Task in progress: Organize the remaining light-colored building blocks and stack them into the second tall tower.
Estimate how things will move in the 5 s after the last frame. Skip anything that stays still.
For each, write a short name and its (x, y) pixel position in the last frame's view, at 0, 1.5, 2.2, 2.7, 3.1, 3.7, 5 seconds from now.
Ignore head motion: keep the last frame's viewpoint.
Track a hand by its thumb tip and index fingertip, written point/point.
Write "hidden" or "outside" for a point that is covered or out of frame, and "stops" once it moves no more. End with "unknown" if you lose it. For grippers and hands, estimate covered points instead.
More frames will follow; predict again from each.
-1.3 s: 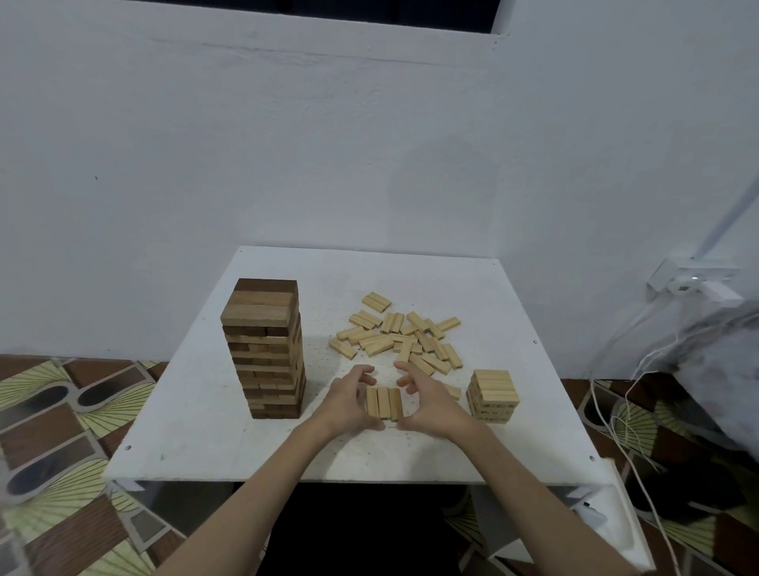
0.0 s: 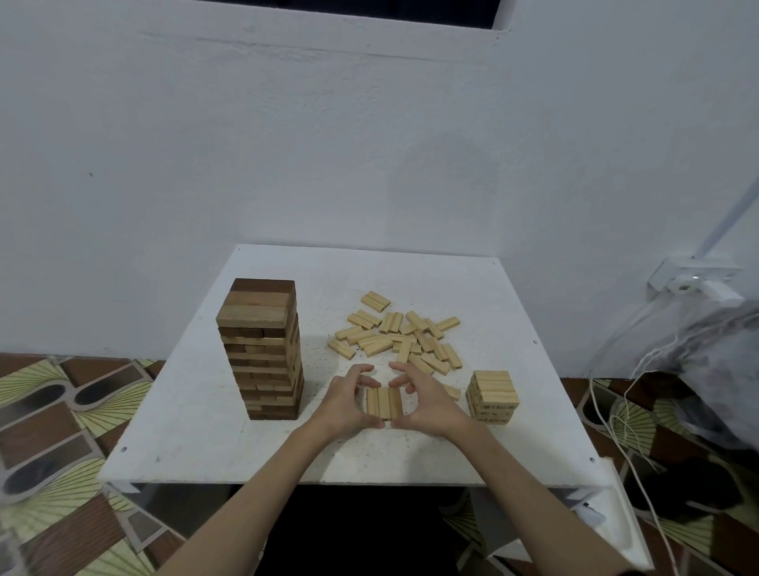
row of three light wooden blocks: (384, 403) (385, 404) (399, 384) (457, 368) (494, 377) stops
left hand: (387, 426)/(374, 368) (389, 426)/(375, 367) (404, 401)/(385, 343) (467, 388)/(440, 323) (509, 395)/(473, 332) (514, 398)/(479, 335) (500, 406)/(474, 336)
right hand: (388, 424)/(388, 363) (385, 425)/(386, 365) (396, 405)/(396, 344) (456, 389)/(453, 328) (494, 398)/(489, 340) (501, 402)/(493, 345) (502, 408)/(489, 341)

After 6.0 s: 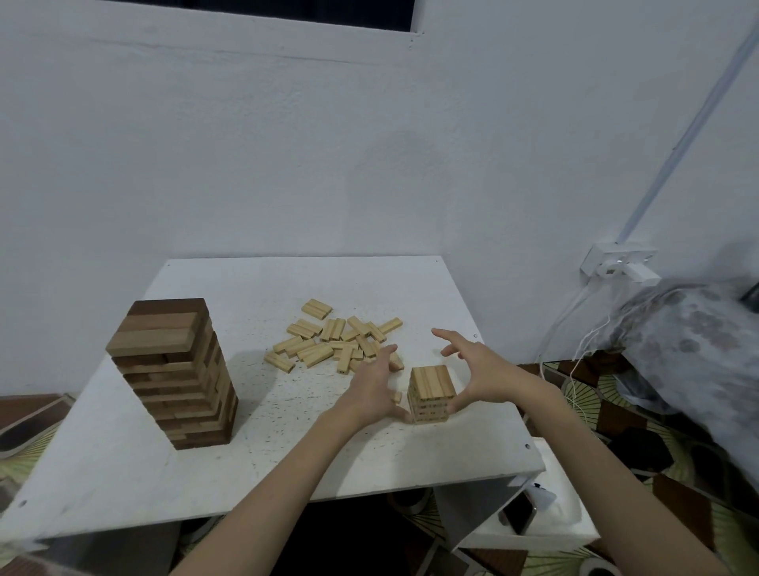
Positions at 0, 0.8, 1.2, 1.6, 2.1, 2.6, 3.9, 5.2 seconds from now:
light wooden block: (280, 361) (280, 361) (276, 359) (306, 392) (312, 402) hidden (313, 402) (320, 415)
light wooden block: hidden hidden (390, 392) (364, 395) (331, 399) (326, 402) (322, 401) (318, 405)
light wooden block: (357, 366) (357, 366) (357, 366) (357, 366) (357, 366) (358, 371) (333, 400) (319, 394)
left hand: (418, 417)/(396, 345) (298, 384)/(304, 370) (294, 379)/(285, 350) (298, 397)/(305, 372) (323, 414)/(309, 371) (346, 415)/(325, 370) (321, 423)/(314, 370) (313, 409)/(303, 385)
right hand: (443, 411)/(432, 330) (366, 362)/(356, 344) (350, 414)/(348, 381) (366, 407)/(360, 370) (332, 408)/(346, 376) (362, 391)/(352, 362) (333, 407)/(339, 382) (324, 426)/(323, 366)

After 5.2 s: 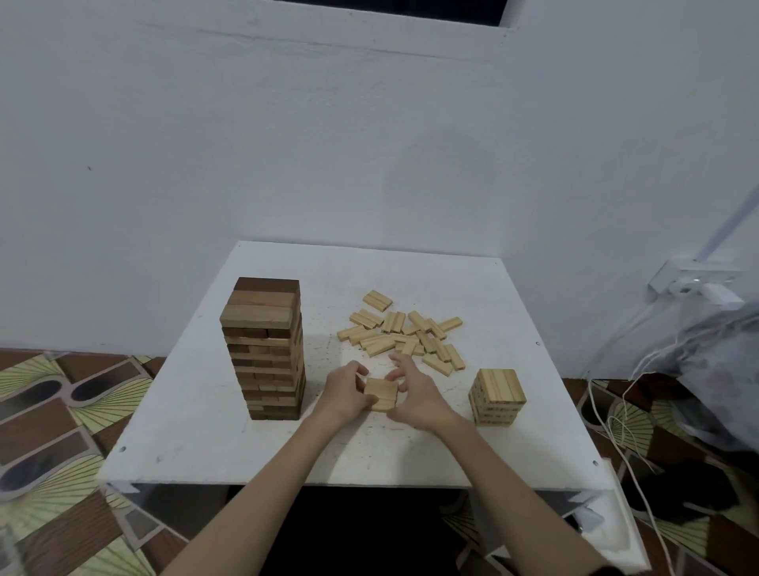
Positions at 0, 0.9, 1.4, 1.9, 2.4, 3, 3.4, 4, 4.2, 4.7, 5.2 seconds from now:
left hand: (376, 397)/(366, 373) (377, 413)/(362, 380) (375, 404)/(360, 375) (372, 401)/(357, 374) (377, 389)/(358, 372) (370, 389)/(357, 375) (370, 393)/(358, 378) stops
right hand: (387, 415)/(387, 357) (399, 403)/(405, 374) (397, 399)/(402, 374) (398, 398)/(403, 373) (393, 392)/(403, 374) (398, 394)/(404, 373) stops

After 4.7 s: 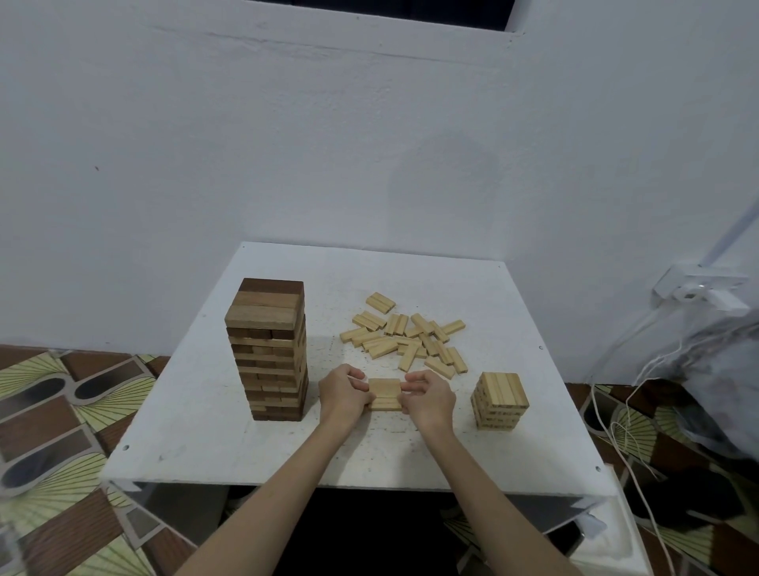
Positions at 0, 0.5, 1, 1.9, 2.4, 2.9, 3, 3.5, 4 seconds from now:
light wooden block: (385, 405) (386, 406) (386, 406) (385, 406) (395, 393) (439, 364) (452, 365) (504, 386) (509, 395)
light wooden block: (385, 393) (386, 394) (386, 394) (385, 394) (394, 379) (438, 352) (451, 353) (503, 373) (508, 382)
light wooden block: (384, 384) (385, 384) (385, 384) (385, 383) (392, 369) (437, 342) (451, 342) (501, 363) (506, 371)
left hand: (373, 397)/(365, 381) (375, 397)/(366, 381) (374, 397)/(365, 381) (376, 401)/(366, 383) (383, 384)/(371, 367) (423, 360)/(412, 342) (436, 360)/(425, 343) (488, 380)/(476, 361) (496, 387)/(485, 368)
right hand: (401, 399)/(404, 382) (403, 399)/(403, 379) (402, 397)/(402, 382) (401, 399)/(405, 382) (412, 386)/(413, 367) (460, 359)/(465, 337) (475, 360)/(479, 337) (524, 384)/(529, 358) (527, 391)/(533, 367)

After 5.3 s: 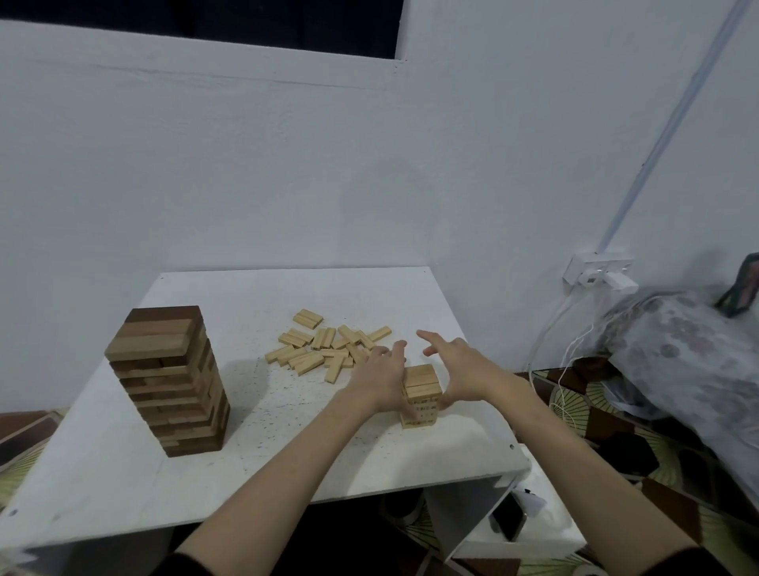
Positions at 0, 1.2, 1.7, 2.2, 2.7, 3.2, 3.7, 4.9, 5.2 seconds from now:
left hand: (422, 415)/(405, 341) (420, 410)/(405, 341) (428, 410)/(408, 339) (432, 410)/(408, 338) (391, 330)/(380, 364) (394, 333)/(378, 371) (398, 330)/(383, 375) (398, 321)/(385, 349) (425, 412)/(402, 335)
right hand: (434, 410)/(417, 330) (426, 409)/(409, 336) (425, 411)/(411, 334) (428, 415)/(417, 330) (442, 334)/(458, 342) (440, 328)/(448, 351) (438, 327)/(447, 351) (440, 322)/(452, 341) (438, 413)/(424, 326)

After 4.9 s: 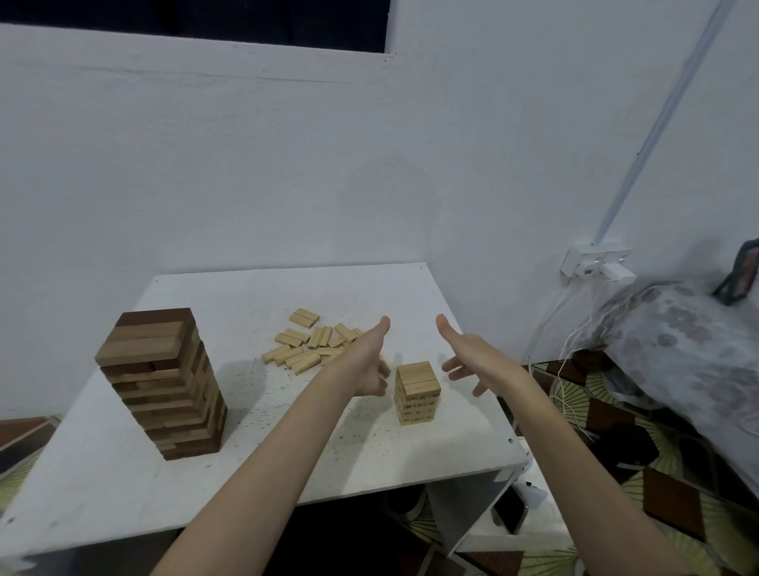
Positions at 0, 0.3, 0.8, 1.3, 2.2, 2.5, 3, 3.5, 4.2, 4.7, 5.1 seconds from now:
pair of light wooden blocks: (304, 361) (304, 361) (304, 361) (304, 361) (304, 361) (304, 361) (304, 361) (304, 361) (305, 361) (304, 380) (308, 383)
left hand: (393, 318)/(381, 347) (422, 409)/(398, 332) (418, 406)/(405, 335) (417, 409)/(401, 333) (419, 406)/(400, 336) (421, 407)/(398, 333) (342, 341)/(331, 323) (292, 382)/(295, 371) (302, 374)/(305, 366) (314, 383)/(299, 354) (319, 395)/(303, 354)
right hand: (435, 317)/(448, 336) (435, 408)/(419, 322) (426, 407)/(407, 326) (422, 404)/(407, 324) (418, 404)/(403, 328) (418, 410)/(404, 327) (382, 349)/(382, 318) (338, 392)/(335, 384) (330, 381)/(332, 376) (325, 382)/(332, 358) (320, 380)/(337, 363)

